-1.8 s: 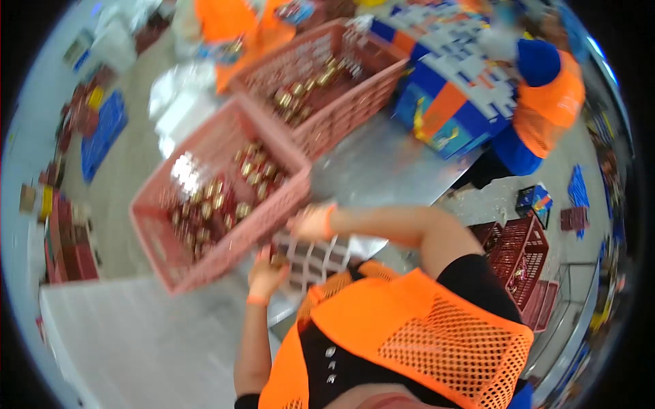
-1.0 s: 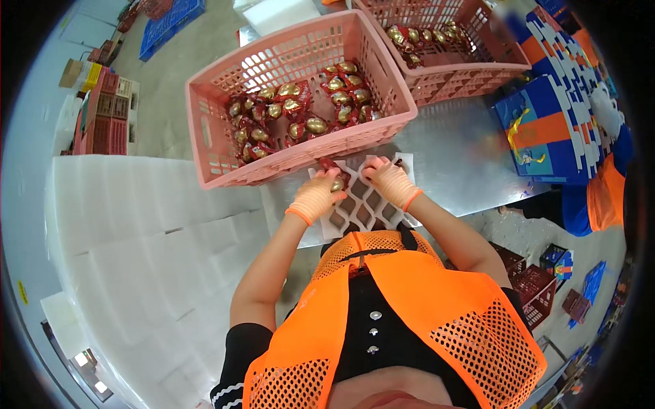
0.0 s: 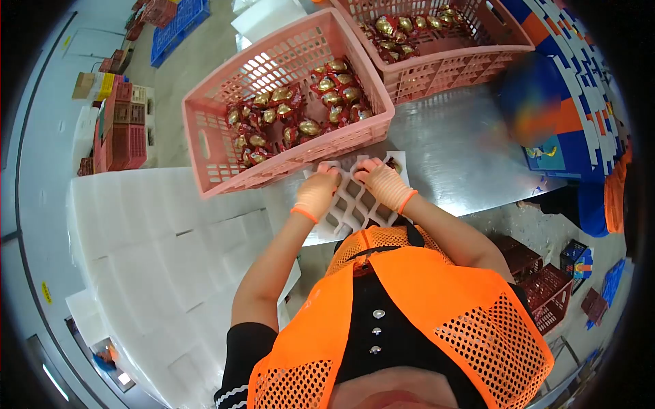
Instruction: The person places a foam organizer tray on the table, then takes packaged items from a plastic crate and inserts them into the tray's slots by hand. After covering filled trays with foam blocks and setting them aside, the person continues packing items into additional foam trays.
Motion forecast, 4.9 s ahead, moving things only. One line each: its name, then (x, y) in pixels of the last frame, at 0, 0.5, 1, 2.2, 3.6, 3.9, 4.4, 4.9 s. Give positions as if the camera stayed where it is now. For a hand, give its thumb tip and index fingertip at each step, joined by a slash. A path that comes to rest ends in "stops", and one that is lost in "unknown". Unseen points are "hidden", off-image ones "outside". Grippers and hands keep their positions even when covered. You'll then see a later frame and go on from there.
gold egg in red wrapper: hidden hidden hidden (256, 100) (300, 196) (323, 188) (348, 183) (346, 187)
gold egg in red wrapper: hidden hidden hidden (294, 114) (383, 210) (387, 203) (396, 199) (374, 180)
left hand: (331, 189)/(334, 176) (334, 186)/(335, 173) (300, 171)/(299, 159) (266, 106)/(279, 93) (301, 197)/(289, 185) (331, 193)/(314, 177) (347, 195)/(347, 178) (343, 197)/(346, 179)
right hand: (367, 183)/(360, 180) (393, 171)/(387, 161) (411, 169)/(400, 157) (284, 109)/(285, 106) (387, 217)/(380, 200) (390, 206)/(385, 193) (398, 202)/(395, 186) (376, 191)/(378, 174)

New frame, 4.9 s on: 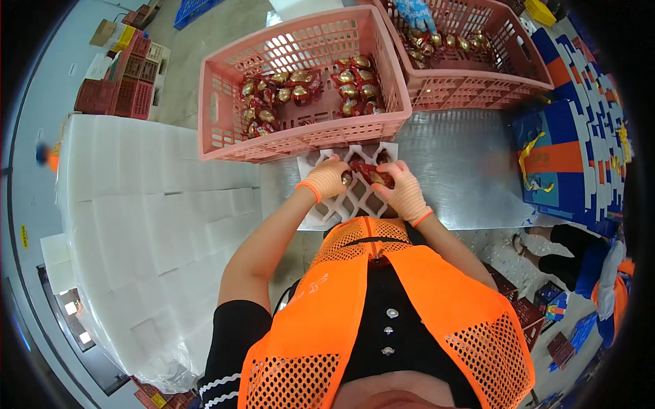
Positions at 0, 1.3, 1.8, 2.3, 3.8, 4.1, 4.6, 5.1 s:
gold egg in red wrapper: (346, 178) hidden (344, 175) (328, 185) (314, 183) hidden hidden hidden
gold egg in red wrapper: (377, 176) hidden hidden (341, 188) (340, 175) (339, 182) hidden hidden
left hand: (341, 187)/(347, 171) (333, 198)/(337, 179) (338, 192)/(343, 170) (334, 191)/(334, 175) (313, 189)/(311, 175) (339, 190)/(338, 175) (331, 177)/(331, 167) (316, 192)/(307, 170)
right hand: (376, 187)/(382, 171) (312, 286)/(278, 258) (299, 310)/(258, 287) (341, 200)/(333, 178) (345, 186)/(339, 172) (350, 187)/(343, 173) (349, 184)/(343, 179) (344, 178)/(342, 175)

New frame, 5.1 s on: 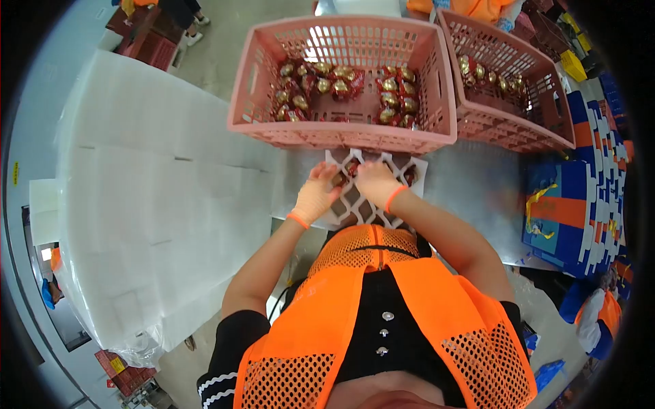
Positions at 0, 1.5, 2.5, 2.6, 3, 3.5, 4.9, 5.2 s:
gold egg in red wrapper: hidden (333, 74) (345, 189) (347, 188) (350, 192) stops
left hand: (338, 191)/(333, 167) (323, 72)/(332, 75) (348, 196)/(342, 182) (350, 197)/(346, 180) (348, 204)/(350, 188) stops
right hand: (368, 184)/(366, 180) (355, 99)/(351, 87) (408, 217)/(406, 196) (412, 217)/(412, 197) (421, 216)/(429, 199) (407, 216)/(407, 205) (401, 215)/(404, 203) (402, 213)/(404, 202)

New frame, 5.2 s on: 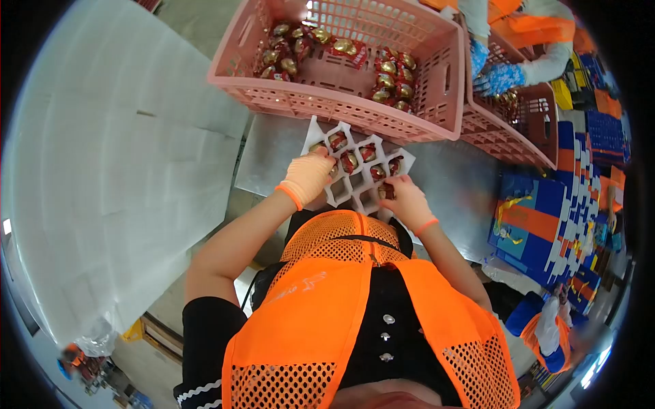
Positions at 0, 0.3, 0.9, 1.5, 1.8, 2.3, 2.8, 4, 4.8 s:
gold egg in red wrapper: (346, 48) (346, 48) (346, 48) (346, 48) (346, 48) (358, 52) (352, 33) (311, 210) (309, 184)
gold egg in red wrapper: hidden hidden hidden hidden hidden hidden (398, 51) (334, 226) (379, 186)
left hand: (327, 178)/(328, 165) (329, 168)/(328, 160) (316, 169)/(316, 154) (324, 179)/(327, 170) (319, 35)/(323, 32) (346, 53)/(352, 51) (346, 39)/(350, 32) (315, 220)/(317, 198) (309, 188)/(311, 173)
right hand: (385, 199)/(388, 189) (379, 195)/(380, 185) (395, 199)/(394, 188) (396, 191)/(393, 179) (417, 78)/(414, 71) (388, 76)/(380, 68) (393, 54)/(394, 42) (339, 240)/(322, 214) (382, 193)/(380, 175)

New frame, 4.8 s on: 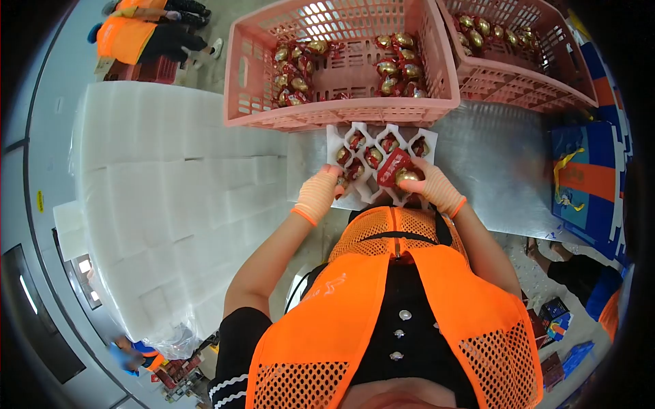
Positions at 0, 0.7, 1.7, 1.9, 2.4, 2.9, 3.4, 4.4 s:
gold egg in red wrapper: (403, 175) (389, 171) (381, 174) (379, 175) (383, 174) (389, 174) stops
left hand: (341, 190)/(340, 176) (347, 190)/(346, 181) (342, 154)/(346, 150) (329, 157)/(334, 153) (308, 167)/(312, 163) (259, 114)/(266, 104) (290, 91)/(309, 87) (319, 110)/(325, 108)
right hand: (403, 181)/(404, 164) (391, 185)/(397, 162) (383, 177)/(379, 166) (384, 181)/(383, 171) (391, 177)/(392, 174) (366, 176)/(360, 156) (392, 74)/(380, 67) (382, 115)/(383, 86)

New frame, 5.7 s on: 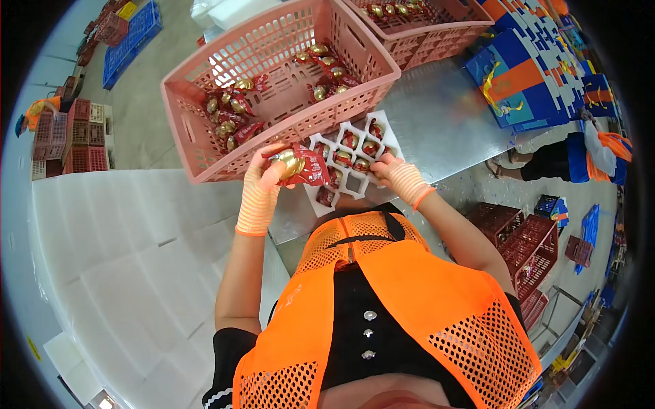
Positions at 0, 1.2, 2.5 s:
gold egg in red wrapper: (293, 166) (363, 186) (356, 185)
left hand: (280, 162)/(281, 145) (355, 195)/(361, 187) (291, 187)/(287, 174)
right hand: (386, 182)/(375, 170) (383, 179)/(382, 172) (395, 158)/(403, 143)

